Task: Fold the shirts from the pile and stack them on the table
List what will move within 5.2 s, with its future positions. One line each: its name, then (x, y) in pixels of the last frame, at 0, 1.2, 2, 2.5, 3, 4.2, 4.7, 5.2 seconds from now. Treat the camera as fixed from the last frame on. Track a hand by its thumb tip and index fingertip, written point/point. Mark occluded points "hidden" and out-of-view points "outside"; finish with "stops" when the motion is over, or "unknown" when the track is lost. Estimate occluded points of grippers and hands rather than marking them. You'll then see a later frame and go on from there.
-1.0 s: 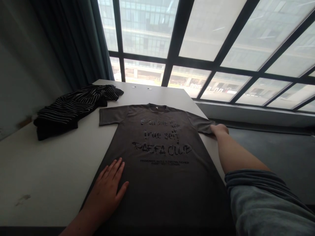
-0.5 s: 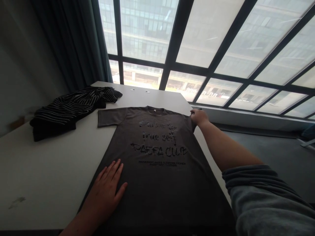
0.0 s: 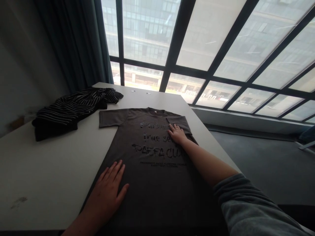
dark gray printed T-shirt: (157, 159) (156, 158) (151, 159) (151, 161) (149, 160) (151, 159) (156, 158) (156, 156)
left hand: (125, 183)/(125, 166) (124, 181)/(125, 165) (104, 121)/(100, 121) (106, 116)/(99, 114) (110, 110)/(107, 106) (133, 123)/(132, 119) (136, 127)/(135, 121) (101, 183)/(104, 164)
right hand: (167, 130)/(169, 124) (173, 143)/(172, 135) stops

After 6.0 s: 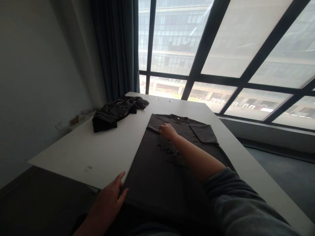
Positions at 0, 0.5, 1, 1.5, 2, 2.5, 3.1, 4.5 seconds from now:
dark gray printed T-shirt: (178, 156) (180, 154) (183, 156) (188, 160) (186, 157) (187, 153) hidden (178, 150)
left hand: (124, 189)/(127, 173) (128, 194)/(129, 193) (134, 190)/(138, 189) (175, 211)/(177, 202) (164, 200)/(171, 183) (158, 189)/(164, 167) (146, 174)/(152, 160) (150, 182)/(153, 181)
right hand: (160, 130)/(159, 129) (144, 126)/(146, 123) unknown

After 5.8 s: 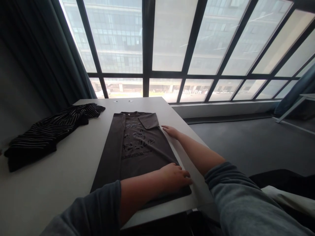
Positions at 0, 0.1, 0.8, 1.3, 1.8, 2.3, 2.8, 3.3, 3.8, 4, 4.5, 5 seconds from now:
dark gray printed T-shirt: (137, 152) (137, 152) (130, 154) (131, 156) (131, 156) (139, 152) (138, 154) (139, 154) (138, 152) (134, 152) (128, 153) (126, 151)
left hand: (184, 186)/(191, 184) (184, 185)/(187, 184) (154, 188)/(153, 188) (133, 199)/(134, 193) (136, 197)/(134, 193) (178, 191)/(177, 185) (187, 196)/(188, 181) (182, 200)/(183, 201) (181, 187)/(180, 185) (167, 186)/(166, 184) (139, 197)/(134, 196) (132, 172)/(133, 169)
right hand: (162, 128)/(160, 126) (158, 124)/(156, 122) (138, 113)/(137, 112) (133, 120)/(135, 117) (128, 122)/(132, 117) (155, 112)/(157, 108) (151, 120)/(153, 116) (152, 118)/(153, 115) (152, 114)/(152, 111) (146, 110)/(145, 108) (134, 120)/(136, 116) (133, 134)/(133, 128)

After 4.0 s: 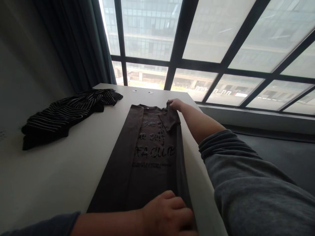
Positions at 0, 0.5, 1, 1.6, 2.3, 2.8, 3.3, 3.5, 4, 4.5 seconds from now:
dark gray printed T-shirt: (148, 159) (140, 157) (139, 157) (140, 160) (138, 177) (138, 179) outside (132, 212) (143, 164) (144, 161)
left hand: outside/(193, 235) (149, 233)/(142, 230) (143, 190)/(145, 186) (127, 209)/(131, 181) outside outside outside outside (115, 165)/(119, 160) (115, 160)/(114, 156)
right hand: (169, 107)/(168, 103) (152, 116)/(154, 111) (149, 135)/(150, 127) outside/(139, 233) outside outside outside outside (170, 171)/(167, 168) (170, 164)/(173, 165)

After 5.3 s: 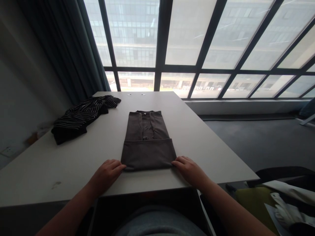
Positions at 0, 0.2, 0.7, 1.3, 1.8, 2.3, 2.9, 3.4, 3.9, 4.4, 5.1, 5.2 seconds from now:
dark gray printed T-shirt: (147, 140) (148, 146) (149, 150) (149, 155) (150, 150) (151, 151) (150, 155) (151, 156) (151, 155) stops
left hand: (120, 170)/(125, 169) (121, 179)/(126, 181) (128, 140)/(129, 136) (133, 118)/(129, 113) (132, 116)/(131, 112) (128, 129)/(128, 128) (130, 142)/(131, 141) (141, 131)/(141, 127) (138, 131)/(137, 127) (130, 134)/(130, 128) (124, 187)/(131, 177) (122, 183)/(131, 177)
right hand: (179, 166)/(171, 164) (183, 173)/(176, 174) (169, 141)/(167, 141) (157, 117)/(157, 112) (159, 114)/(158, 109) (169, 127)/(167, 127) (170, 138)/(166, 138) (157, 132)/(156, 126) (157, 132)/(156, 126) (168, 142)/(163, 136) (179, 178)/(170, 166) (180, 175)/(170, 166)

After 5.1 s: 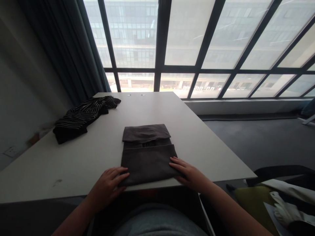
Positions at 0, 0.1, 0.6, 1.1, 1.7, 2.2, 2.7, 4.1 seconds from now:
dark gray printed T-shirt: (148, 152) (148, 152) (148, 151) (148, 148) (147, 144) (147, 143) (148, 143) (145, 153)
left hand: (122, 185)/(130, 175) (120, 181)/(129, 175) (120, 177)/(129, 174) (115, 152)/(117, 151) (128, 133)/(127, 134) (130, 132)/(131, 131) (142, 136)/(142, 131) (138, 139)/(137, 141)
right hand: (177, 176)/(168, 164) (178, 173)/(168, 165) (179, 169)/(173, 166) (178, 147)/(176, 147) (163, 132)/(163, 132) (162, 131)/(160, 127) (152, 137)/(154, 131) (158, 132)/(159, 131)

